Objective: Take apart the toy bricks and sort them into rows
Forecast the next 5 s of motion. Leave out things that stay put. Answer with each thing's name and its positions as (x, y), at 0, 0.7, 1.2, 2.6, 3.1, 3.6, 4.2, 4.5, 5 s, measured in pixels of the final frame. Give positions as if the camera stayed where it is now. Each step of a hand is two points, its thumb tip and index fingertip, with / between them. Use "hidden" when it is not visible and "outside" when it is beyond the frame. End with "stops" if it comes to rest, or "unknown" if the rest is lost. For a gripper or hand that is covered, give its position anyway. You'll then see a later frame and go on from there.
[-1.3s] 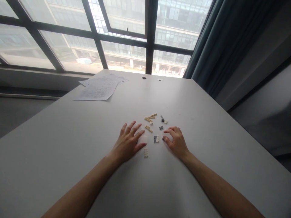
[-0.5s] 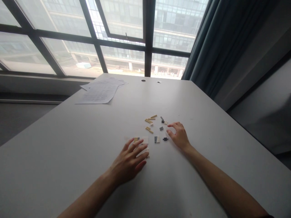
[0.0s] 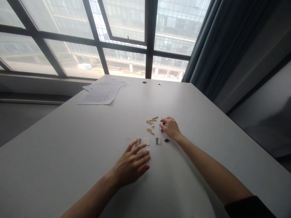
wide tan plate: (150, 122) (149, 123) (146, 122) (150, 151) (151, 152) (142, 147) (142, 153) stops
left hand: (149, 165)/(152, 159) (149, 164)/(151, 159) (143, 154)/(146, 145) (145, 157)/(145, 158) (147, 159)/(149, 155) (141, 151)/(141, 149) (141, 157)/(142, 150) (142, 157)/(142, 154) (144, 162)/(147, 161)
right hand: (160, 124)/(160, 122) (149, 122)/(150, 123) (148, 123)/(148, 123) (153, 153)/(154, 150) (153, 151)/(155, 149) (146, 164)/(143, 157) (157, 157)/(156, 158) (158, 157)/(157, 157) (158, 143)/(157, 142)

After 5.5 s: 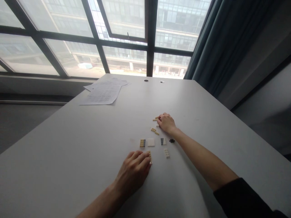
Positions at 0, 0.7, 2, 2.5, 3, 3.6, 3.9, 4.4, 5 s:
long thin tan plate: (156, 120) (154, 120) (152, 157) (151, 159) (151, 160) (152, 156) (151, 156) (153, 164) (152, 160)
left hand: (149, 163)/(153, 162) (149, 162)/(153, 161) (145, 160)/(148, 159) (145, 159)/(147, 160) (147, 160)/(149, 157) (150, 163)/(152, 163) stops
right hand: (158, 119)/(159, 119) (157, 120)/(153, 119) (159, 159)/(155, 158) (158, 164)/(155, 167) (154, 165)/(153, 167) (157, 160)/(148, 157) (156, 159)/(154, 163) (157, 158)/(155, 163) (154, 180)/(160, 177)

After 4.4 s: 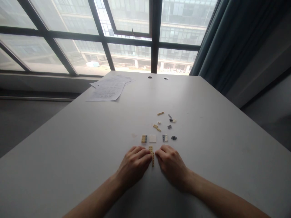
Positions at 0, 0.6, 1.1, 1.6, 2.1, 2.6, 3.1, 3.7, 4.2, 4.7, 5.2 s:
wide tan plate: (151, 150) (151, 150) (151, 150) (151, 150) (151, 148) (148, 147) (145, 146) stops
long thin tan plate: (153, 159) (153, 156) (152, 153) (152, 153) (153, 149) (150, 148) (147, 146) stops
left hand: (151, 159)/(153, 159) (150, 159)/(152, 161) (150, 159)/(153, 159) (150, 159)/(152, 160) (152, 163)/(156, 157) (151, 164)/(155, 159) (149, 162)/(152, 158) (145, 159)/(151, 156) stops
right hand: (158, 154)/(156, 159) (154, 175)/(160, 173) (155, 158)/(153, 159) (155, 158)/(154, 160) (159, 152)/(155, 153) (163, 148)/(159, 149) (164, 148)/(159, 149) (171, 139)/(168, 140) stops

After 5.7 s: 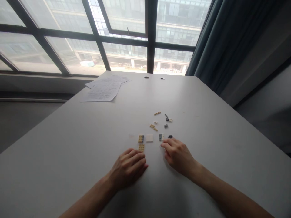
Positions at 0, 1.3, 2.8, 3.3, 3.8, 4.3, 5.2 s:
white studded plate: (163, 147) (151, 151) stops
thin gray plate: (166, 116) (166, 116) (159, 150) (154, 152) stops
left hand: (145, 164)/(147, 165) (151, 168)/(154, 158) (151, 166)/(154, 159) stops
right hand: (167, 150)/(160, 148) (170, 121)/(168, 118) (161, 153)/(156, 149) (157, 153)/(152, 150) (157, 155)/(154, 147) (156, 155)/(153, 150) (169, 138)/(167, 132)

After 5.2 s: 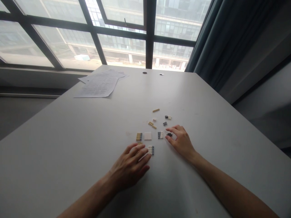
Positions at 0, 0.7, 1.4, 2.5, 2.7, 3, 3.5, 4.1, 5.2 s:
white studded plate: (150, 150) (150, 150) hidden hidden hidden hidden (158, 164) (163, 150) (159, 148)
gray and white brick pair: (161, 135) (161, 135) (160, 135) (155, 148) stops
right hand: (167, 135)/(165, 130) (165, 137)/(162, 132) (159, 138)/(158, 132) (155, 151)/(153, 147) (155, 151)/(153, 147) (156, 151)/(154, 144) (164, 166)/(161, 160) (164, 154)/(162, 149) (159, 151)/(158, 144)

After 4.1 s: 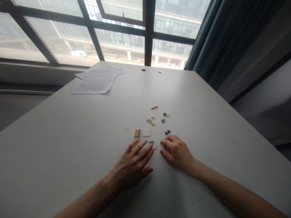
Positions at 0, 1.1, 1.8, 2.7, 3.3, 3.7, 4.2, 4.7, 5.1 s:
white studded plate: (161, 147) (157, 144) (155, 145) (154, 144) stops
left hand: (154, 168)/(155, 151) (153, 167)/(155, 150) (152, 164)/(152, 150) (148, 158)/(149, 147) (142, 152)/(146, 146) (144, 153)/(147, 147) (144, 153)/(147, 147) (144, 153)/(146, 147) (141, 151)/(142, 150)
right hand: (162, 150)/(161, 146) (158, 147)/(156, 141) (156, 148)/(155, 143) (154, 147)/(153, 139) (160, 146)/(156, 142) (158, 149)/(155, 149) (157, 150)/(155, 149) (158, 149)/(155, 149) (159, 148)/(156, 148)

